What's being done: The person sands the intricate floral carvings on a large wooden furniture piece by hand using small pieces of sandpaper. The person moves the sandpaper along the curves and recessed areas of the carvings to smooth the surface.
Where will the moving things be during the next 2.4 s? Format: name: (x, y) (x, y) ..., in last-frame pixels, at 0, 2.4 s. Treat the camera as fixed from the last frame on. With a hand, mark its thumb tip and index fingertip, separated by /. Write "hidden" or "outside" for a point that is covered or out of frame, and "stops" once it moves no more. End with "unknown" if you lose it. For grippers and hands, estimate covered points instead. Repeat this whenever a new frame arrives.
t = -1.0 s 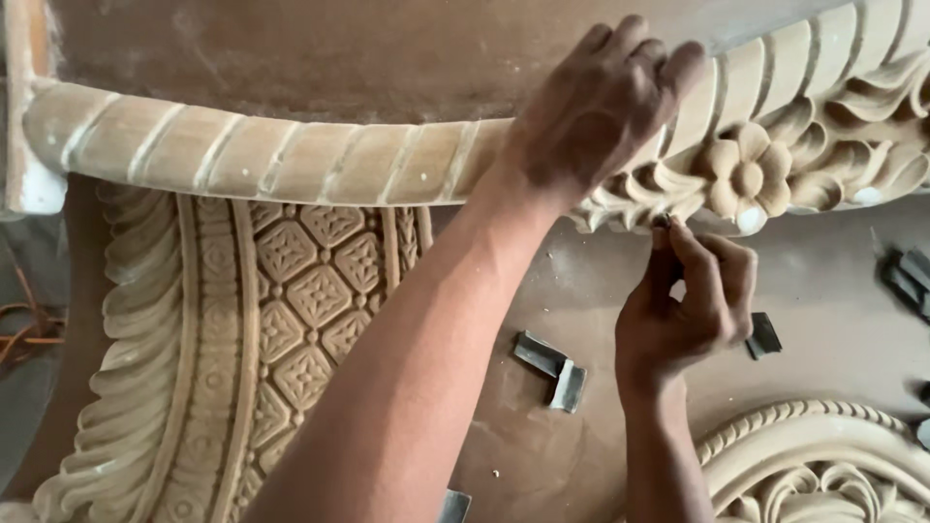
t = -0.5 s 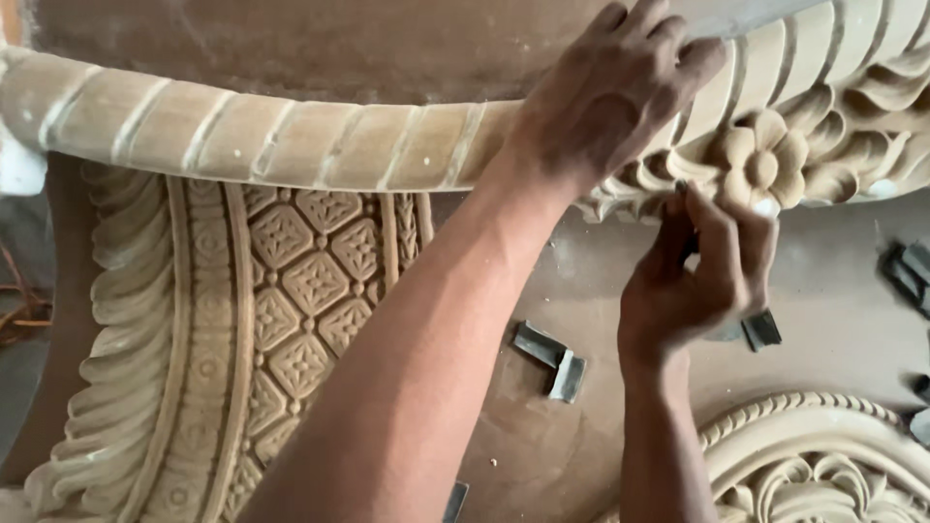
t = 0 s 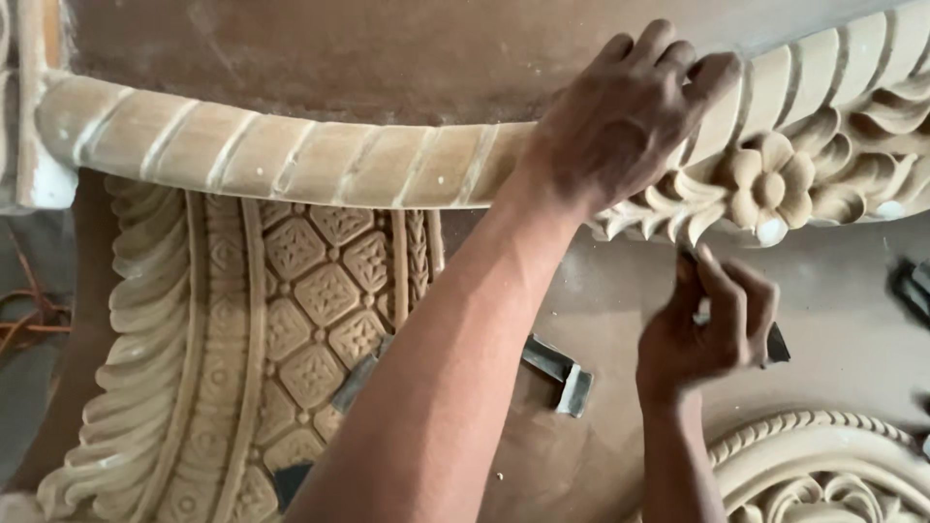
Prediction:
left hand: (703, 86)/(723, 58) (661, 52)/outside
right hand: (704, 256)/(710, 257) (672, 287)/(646, 285)

